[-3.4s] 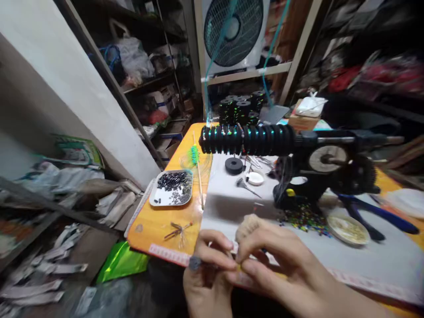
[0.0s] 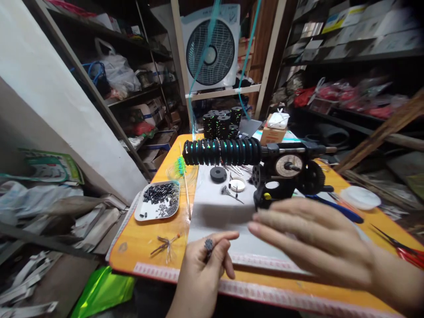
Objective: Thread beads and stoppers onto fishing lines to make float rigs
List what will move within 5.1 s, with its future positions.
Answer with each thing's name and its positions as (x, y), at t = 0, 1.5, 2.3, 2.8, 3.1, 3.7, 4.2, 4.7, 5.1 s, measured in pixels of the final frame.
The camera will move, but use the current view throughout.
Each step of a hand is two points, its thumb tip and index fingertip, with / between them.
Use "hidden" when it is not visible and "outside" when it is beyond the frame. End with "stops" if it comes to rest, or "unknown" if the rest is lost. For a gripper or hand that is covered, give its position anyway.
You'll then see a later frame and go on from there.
grey stopper bundle on wires: (209, 246) (174, 269) (190, 251) (213, 272) (189, 261) (184, 282) (177, 265) (170, 240) (200, 236)
orange stopper bundle on wires: (166, 246) (204, 244) (207, 238) (228, 246) (208, 245) (205, 257) (197, 251) (176, 244) (173, 241)
left hand: (229, 236)/(238, 235) (209, 245)/(204, 250) (216, 236)/(217, 248) (235, 242)/(231, 254) (219, 244)/(221, 258) (213, 248)/(214, 261) (204, 250)/(204, 258) (172, 241)/(174, 228) (208, 238)/(215, 249)

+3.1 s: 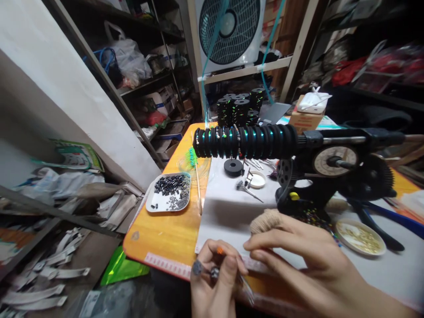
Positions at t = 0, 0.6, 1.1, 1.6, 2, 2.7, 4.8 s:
grey stopper bundle on wires: (197, 268) (192, 293) (184, 274) (179, 236) (211, 240) (251, 248) (149, 192)
orange stopper bundle on wires: (220, 252) (216, 266) (207, 260) (186, 240) (181, 237) stops
left hand: (234, 253)/(235, 267) (227, 259)/(227, 272) (216, 262)/(216, 268) (181, 237)/(183, 223) (220, 245)/(228, 256) (258, 248)/(266, 245) (160, 189)/(160, 191)
right hand: (260, 248)/(251, 257) (257, 258)/(244, 262) (270, 260)/(254, 268) (266, 241)/(261, 254) (266, 246)/(259, 252) (265, 244)/(260, 249) unknown

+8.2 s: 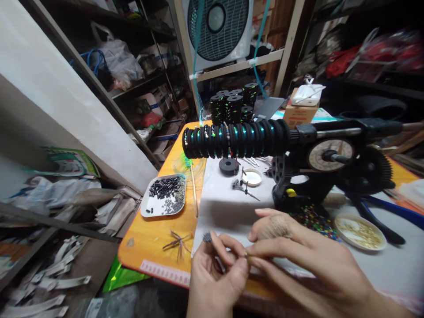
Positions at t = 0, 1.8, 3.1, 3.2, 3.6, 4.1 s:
grey stopper bundle on wires: (207, 238) hidden (207, 244) (208, 245) (225, 254) (173, 272)
right hand: (261, 254)/(254, 261) (263, 262)/(251, 270) (260, 245)/(248, 249) (259, 248)/(248, 253) (258, 254)/(243, 252) (266, 269)/(252, 260)

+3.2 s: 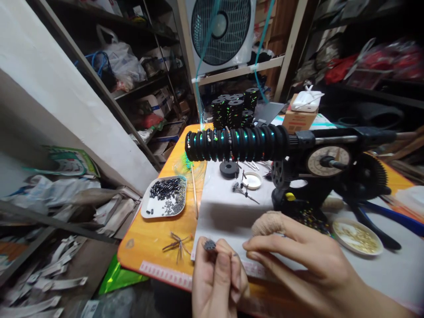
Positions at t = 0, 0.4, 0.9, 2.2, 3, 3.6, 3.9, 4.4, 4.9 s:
grey stopper bundle on wires: (209, 246) (225, 256) (175, 271) (228, 247) (209, 255) (219, 254) (206, 258) (169, 236) (228, 248)
orange stopper bundle on wires: (178, 244) (178, 244) (178, 244) (247, 251) (225, 261) (236, 261) (218, 259) (173, 249) (170, 253)
left hand: (223, 250)/(226, 264) (236, 254)/(240, 270) (189, 264)/(195, 268) (252, 248)/(250, 256) (235, 253)/(236, 265) (244, 257)/(243, 265) (229, 251)/(231, 261) (169, 244)/(171, 234) (230, 250)/(234, 258)
right hand: (259, 250)/(248, 255) (258, 256)/(243, 254) (266, 271)/(251, 262) (258, 244)/(249, 249) (263, 243)/(261, 254) (260, 260)/(249, 264) (264, 257)/(255, 262) (265, 244)/(261, 254) (259, 249)/(251, 253)

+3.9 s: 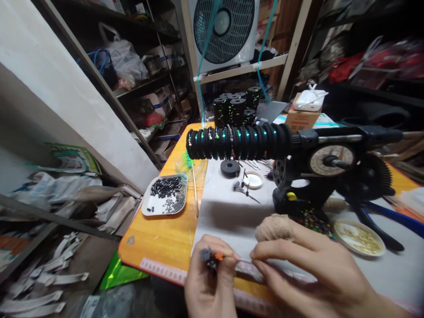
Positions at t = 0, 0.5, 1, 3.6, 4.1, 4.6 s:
grey stopper bundle on wires: (206, 255) (169, 234) (228, 246) hidden hidden (220, 254)
orange stopper bundle on wires: (219, 257) (173, 246) (170, 249) stops
left hand: (229, 249)/(231, 259) (170, 241)/(171, 232) (230, 249)/(234, 257) unknown
right hand: (264, 256)/(255, 261) (266, 243)/(261, 253) (260, 247)/(252, 251) (283, 229)/(262, 228) unknown

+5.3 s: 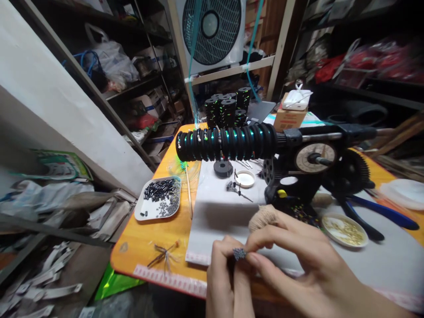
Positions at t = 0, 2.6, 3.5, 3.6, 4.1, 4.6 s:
grey stopper bundle on wires: (239, 254) hidden hidden hidden (193, 242) (200, 245)
small black rig sleeve: hidden hidden hidden (146, 207) (219, 257) (224, 263)

